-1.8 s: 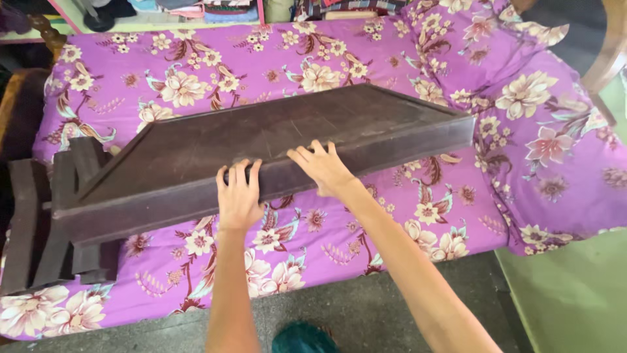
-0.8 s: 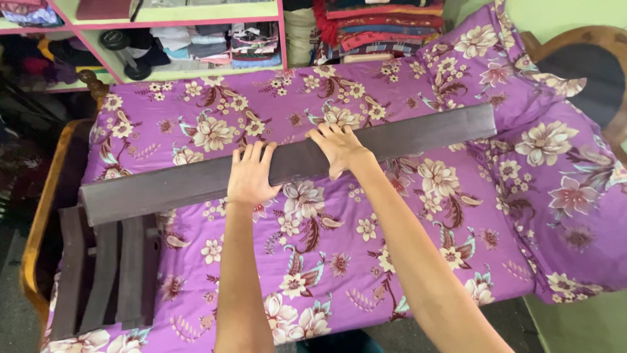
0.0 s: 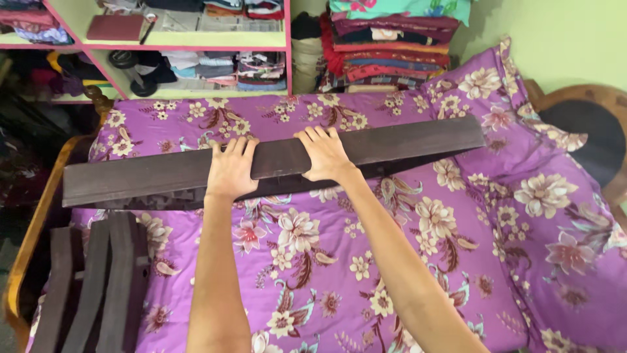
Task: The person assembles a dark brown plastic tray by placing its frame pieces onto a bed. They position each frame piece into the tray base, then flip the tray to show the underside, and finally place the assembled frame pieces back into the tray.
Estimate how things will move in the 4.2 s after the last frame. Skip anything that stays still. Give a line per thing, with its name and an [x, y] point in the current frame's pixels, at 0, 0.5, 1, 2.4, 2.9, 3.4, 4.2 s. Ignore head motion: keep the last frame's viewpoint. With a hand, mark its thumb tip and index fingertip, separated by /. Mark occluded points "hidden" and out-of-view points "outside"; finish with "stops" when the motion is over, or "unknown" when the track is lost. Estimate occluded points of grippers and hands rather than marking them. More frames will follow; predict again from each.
dark brown plastic tray: [279, 172] [275, 170] [268, 171] [279, 220] [277, 221] [278, 213] [277, 211]
left hand: [257, 176]/[254, 141] [248, 169]/[251, 135] [246, 170]/[247, 135] [244, 179]/[239, 152] [242, 175]/[239, 152] [230, 162]/[234, 137] [237, 160]/[236, 145]
right hand: [306, 176]/[298, 136] [306, 164]/[295, 130] [306, 162]/[293, 129] [311, 168]/[295, 144] [309, 164]/[295, 144] [308, 156]/[297, 134] [309, 149]/[298, 131]

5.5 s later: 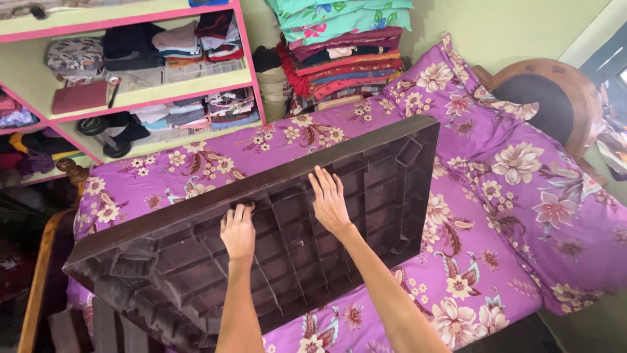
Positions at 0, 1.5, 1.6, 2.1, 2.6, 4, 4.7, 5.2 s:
dark brown plastic tray: [296, 238] [292, 226] [290, 225] [291, 224] [292, 227] [300, 247] [300, 235] [305, 233]
left hand: [249, 214]/[252, 204] [261, 236]/[264, 223] [262, 238]/[264, 224] [260, 231]/[263, 222] [261, 233]/[264, 223] [270, 255]/[269, 242] [265, 242]/[267, 232] [288, 253]/[278, 239]
right hand: [317, 198]/[313, 174] [313, 182]/[308, 173] [315, 185]/[309, 171] [317, 204]/[314, 198] [319, 203]/[314, 198] [320, 224]/[314, 219] [316, 217]/[310, 211] [321, 228]/[321, 209]

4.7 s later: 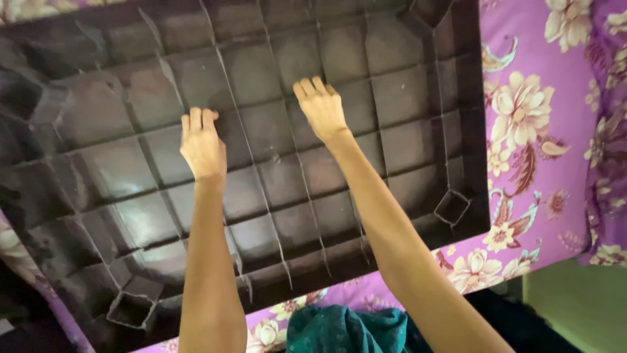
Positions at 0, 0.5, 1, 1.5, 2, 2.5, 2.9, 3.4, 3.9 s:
dark brown plastic tray: [274, 157] [283, 149] [279, 134] stops
left hand: [211, 130]/[214, 115] [251, 153]/[237, 128] [262, 174]/[237, 140] [266, 207]/[249, 174] [279, 234]/[243, 197] [269, 251]/[257, 209] [269, 252]/[260, 213] [252, 248]/[252, 194] [275, 247]/[235, 210]
right hand: [310, 100]/[301, 87] [314, 122]/[322, 88] [314, 152]/[326, 116] [313, 186]/[329, 143] [322, 240]/[330, 179] [335, 234]/[330, 191] [337, 235]/[331, 193] [331, 230]/[328, 177] [327, 237]/[337, 171]

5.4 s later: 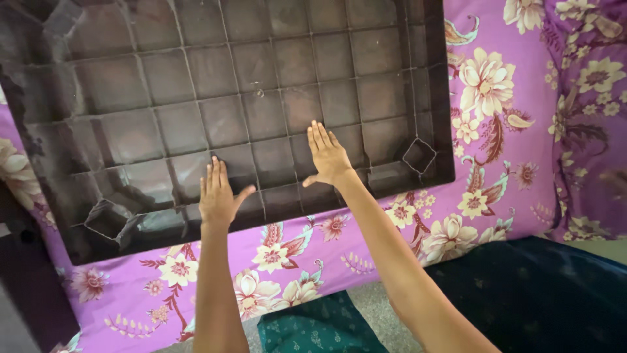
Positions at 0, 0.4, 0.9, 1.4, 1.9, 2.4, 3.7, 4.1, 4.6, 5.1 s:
dark brown plastic tray: [258, 93] [258, 93] [258, 93] [258, 93] [258, 93] [258, 93] [250, 87] [233, 55] [230, 39] [241, 34]
left hand: [254, 190]/[220, 163] [263, 177]/[235, 154] [258, 190]/[232, 156] [258, 171]/[230, 135] [245, 190]/[204, 156] [265, 244]/[243, 189] [256, 216]/[246, 180] [237, 167]/[233, 138] [247, 162]/[232, 123] [254, 161]/[237, 120]
right hand: [307, 187]/[314, 130] [311, 169]/[322, 136] [313, 177]/[324, 141] [313, 160]/[327, 122] [318, 170]/[339, 128] [310, 212]/[327, 169] [330, 199]/[313, 163] [318, 159]/[301, 124] [313, 128]/[301, 105] [312, 125]/[307, 103]

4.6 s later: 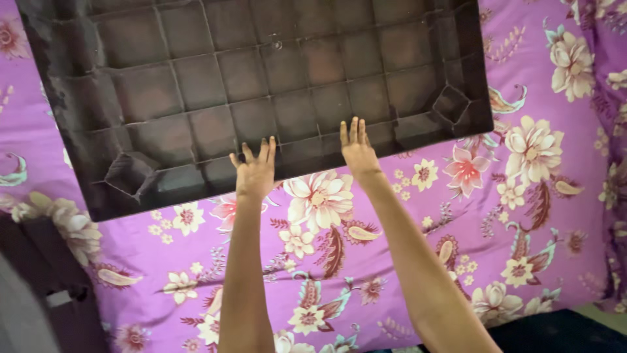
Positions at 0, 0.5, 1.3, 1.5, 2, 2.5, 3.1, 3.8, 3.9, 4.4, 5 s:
dark brown plastic tray: [276, 46] [287, 42] [289, 51] stops
left hand: [281, 180]/[270, 137] [289, 180]/[276, 134] [282, 166]/[267, 117] [279, 164]/[265, 116] [285, 152]/[259, 127] [284, 157]/[266, 146] [281, 153]/[268, 152] [273, 150]/[264, 159] [266, 139]/[254, 133] [193, 105]/[134, 67] [37, 174]/outside
right hand: [356, 148]/[346, 122] [357, 146]/[354, 121] [335, 160]/[339, 107] [331, 156]/[341, 105] [332, 118]/[352, 87] [336, 107]/[347, 77] [346, 100]/[354, 96] [348, 101]/[351, 94] [349, 90]/[350, 80] [302, 30]/outside [133, 61]/outside

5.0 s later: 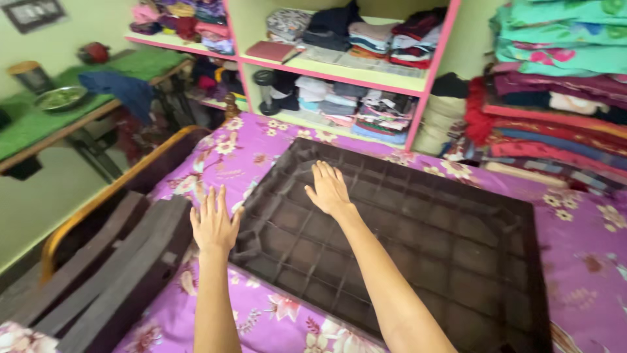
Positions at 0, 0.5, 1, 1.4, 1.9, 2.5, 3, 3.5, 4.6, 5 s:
dark brown curved plastic leg: [132, 275] [132, 275] [132, 275] [157, 285] [165, 285] [165, 290] [178, 293] [224, 270] [324, 245] [364, 245]
left hand: [242, 208]/[221, 184] [157, 265]/[122, 241] [135, 305]/[85, 282] [137, 313]/[94, 290] [136, 312]/[92, 296] [131, 311]/[89, 298] [143, 325]/[101, 305] [193, 308]/[161, 286] [300, 269]/[289, 236] [338, 256]/[336, 221]
right hand: [307, 188]/[316, 165] [220, 215]/[220, 187] [193, 240]/[173, 225] [179, 245]/[159, 237] [168, 244]/[154, 241] [181, 254]/[156, 243] [195, 253]/[172, 248] [249, 254]/[222, 234] [367, 253]/[353, 222] [407, 261]/[399, 227]

